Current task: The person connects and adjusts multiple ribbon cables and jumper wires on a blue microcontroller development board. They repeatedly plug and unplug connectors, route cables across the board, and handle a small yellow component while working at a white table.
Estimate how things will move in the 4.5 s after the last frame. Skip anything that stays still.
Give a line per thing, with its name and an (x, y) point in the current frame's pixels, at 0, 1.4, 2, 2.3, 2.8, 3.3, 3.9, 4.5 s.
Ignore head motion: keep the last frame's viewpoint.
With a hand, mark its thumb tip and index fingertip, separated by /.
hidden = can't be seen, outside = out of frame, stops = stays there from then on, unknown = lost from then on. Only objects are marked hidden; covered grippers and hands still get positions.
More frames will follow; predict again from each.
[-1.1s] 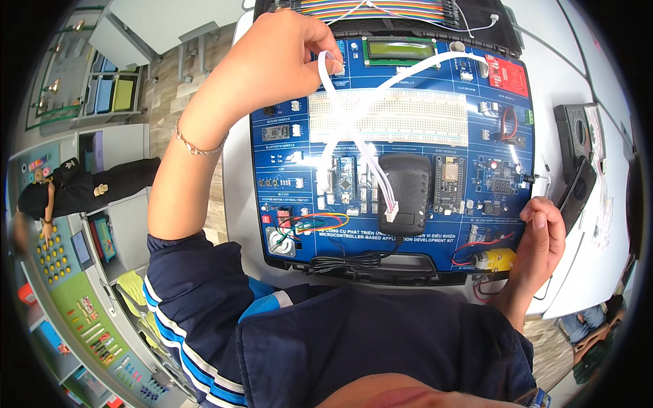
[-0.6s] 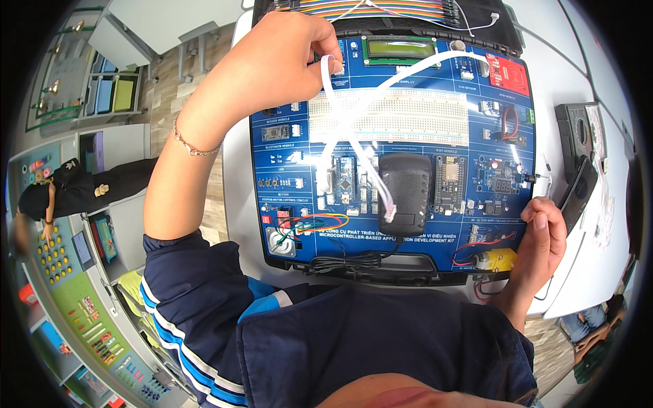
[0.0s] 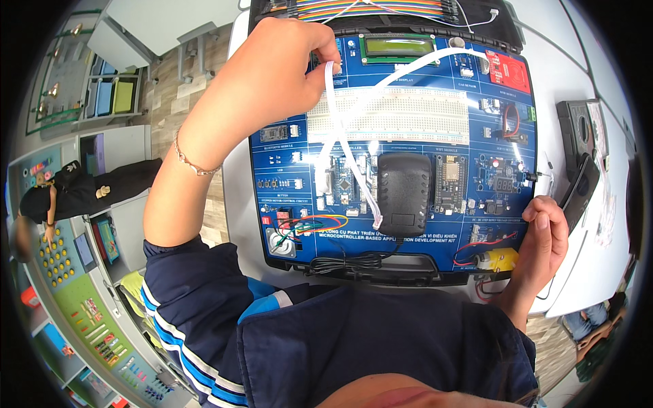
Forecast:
short white ribbon cable: (342, 138) (333, 129) (274, 74) (399, 38) (274, 15) (173, 81) (204, 74) (210, 53)
left hand: (331, 68)/(330, 59) (332, 67)/(325, 62) (327, 58)/(323, 54) (324, 59)/(322, 52) (303, 40)/(307, 30) (215, 44)/(215, 36) (248, 42)/(247, 34) (276, 29)/(269, 16)

